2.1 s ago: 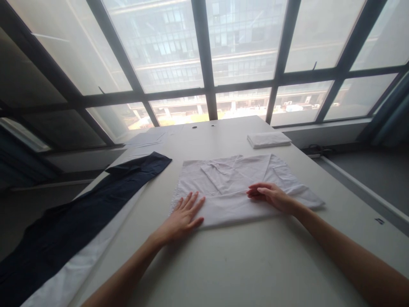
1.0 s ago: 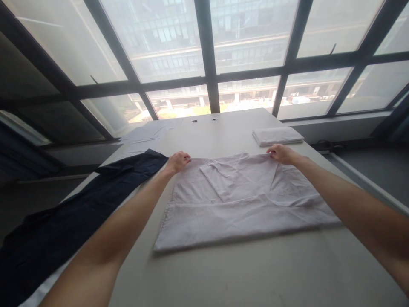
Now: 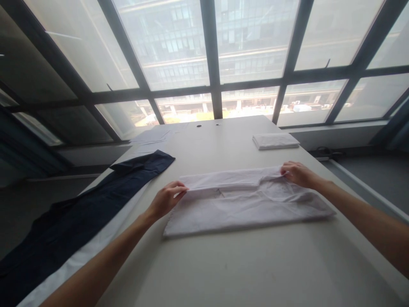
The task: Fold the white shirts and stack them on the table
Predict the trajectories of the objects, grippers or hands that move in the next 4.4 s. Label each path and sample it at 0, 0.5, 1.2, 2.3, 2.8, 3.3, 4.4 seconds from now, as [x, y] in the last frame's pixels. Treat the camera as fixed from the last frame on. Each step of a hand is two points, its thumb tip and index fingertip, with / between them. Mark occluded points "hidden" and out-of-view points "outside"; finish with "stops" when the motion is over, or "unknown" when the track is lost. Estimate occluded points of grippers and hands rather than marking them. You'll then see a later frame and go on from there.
left hand: [186, 192]/[190, 192] [189, 189]/[192, 192] [223, 184]/[225, 174] [221, 185]/[221, 174] unknown
right hand: [286, 174]/[283, 177] [288, 175]/[282, 176] [239, 177]/[238, 169] [243, 171]/[242, 164] [279, 166]/[279, 162] [278, 174]/[278, 164] [288, 174]/[283, 168]

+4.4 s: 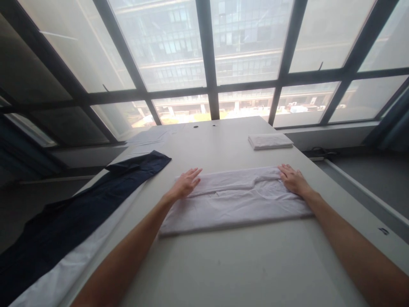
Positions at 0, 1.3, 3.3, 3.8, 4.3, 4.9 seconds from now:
white shirt: [235, 200] [235, 200] [230, 198] [226, 198] stops
left hand: [200, 179]/[202, 170] [180, 194]/[171, 197] unknown
right hand: [281, 173]/[277, 167] [280, 173]/[278, 168] [288, 167]/[283, 165] [266, 173]/[266, 166] [302, 164]/[301, 164] [312, 166]/[308, 169]

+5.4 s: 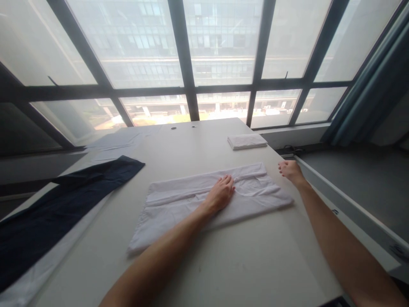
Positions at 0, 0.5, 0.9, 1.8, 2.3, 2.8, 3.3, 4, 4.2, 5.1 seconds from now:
white shirt: [207, 202] [208, 203] [210, 202] [200, 204] [201, 203] [199, 205] [197, 203] stops
left hand: [234, 187]/[236, 181] [235, 188]/[236, 179] [235, 188]/[236, 179] [225, 170]/[215, 161] [229, 173]/[218, 159] [228, 174]/[219, 166] [226, 175]/[218, 167] [240, 189]/[234, 175] [237, 186]/[233, 174] [217, 173]/[220, 170]
right hand: [278, 163]/[277, 168] [267, 174]/[272, 178] [267, 173]/[265, 172] [232, 167]/[232, 167] [234, 163]/[233, 165] [244, 191]/[238, 182] [241, 211]/[232, 194] [231, 170]/[229, 164] [231, 170]/[230, 165] [227, 220]/[221, 198]

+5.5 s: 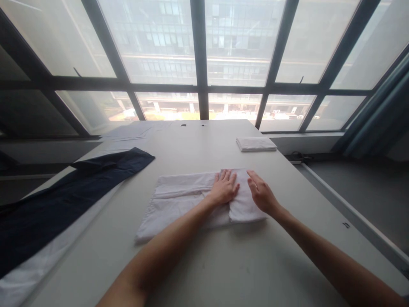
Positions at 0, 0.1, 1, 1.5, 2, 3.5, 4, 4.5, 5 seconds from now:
white shirt: [201, 201] [200, 202] [200, 202] [201, 203] [201, 201] [202, 204] [202, 204] [203, 201] [221, 199]
left hand: [239, 184]/[236, 175] [238, 185]/[236, 175] [236, 184]/[236, 175] [231, 180]/[228, 172] [227, 180]/[221, 170] unknown
right hand: [246, 180]/[242, 172] [241, 177]/[239, 168] [243, 190]/[241, 178] [233, 203]/[233, 186] [227, 212]/[230, 191] [241, 198]/[236, 194] stops

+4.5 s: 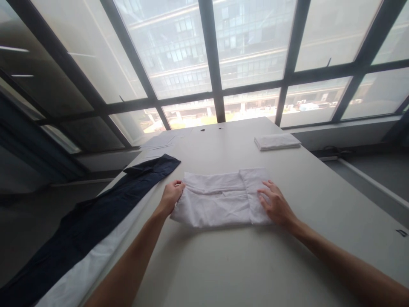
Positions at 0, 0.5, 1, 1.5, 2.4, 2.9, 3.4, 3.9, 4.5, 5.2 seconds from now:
white shirt: [225, 199] [241, 197] [241, 197] [243, 195] [245, 195] stops
left hand: [187, 184]/[187, 185] [230, 179]/[227, 177] [222, 179]/[228, 175] [219, 171]/[219, 169] [220, 173]/[222, 169] [212, 226]/[211, 224] [214, 216]/[215, 218] [229, 203]/[228, 189] [220, 173]/[223, 166] [243, 183]/[243, 174]
right hand: [261, 197]/[257, 192] [261, 196]/[256, 192] [255, 202]/[248, 195] [242, 221]/[237, 218] [246, 218]/[242, 221] [248, 218]/[241, 221] [246, 225]/[243, 226] [243, 231]/[238, 228] [242, 235]/[239, 231] [254, 202]/[249, 189]

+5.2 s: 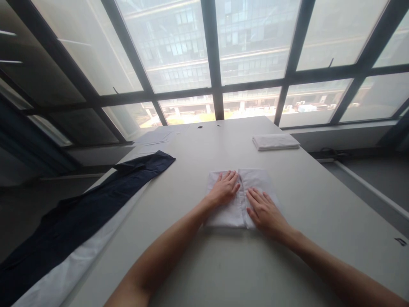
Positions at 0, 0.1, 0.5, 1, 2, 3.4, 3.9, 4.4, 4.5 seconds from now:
white shirt: [242, 198] [242, 199] [241, 198] [241, 198] [243, 198] [244, 199] [238, 196] [221, 202] [221, 202]
left hand: [239, 185]/[240, 174] [239, 185]/[240, 175] [245, 205]/[241, 188] [244, 204]/[240, 187] [245, 209]/[245, 191] [243, 194]/[242, 178] [238, 214]/[238, 195] [213, 179]/[219, 178] [215, 182]/[217, 177]
right hand: [250, 205]/[245, 191] [249, 207]/[245, 192] [248, 206]/[244, 192] [247, 210]/[241, 195] [279, 184]/[275, 179] [265, 192]/[261, 181] [240, 183]/[245, 169] [228, 179]/[225, 173] [231, 181]/[229, 174]

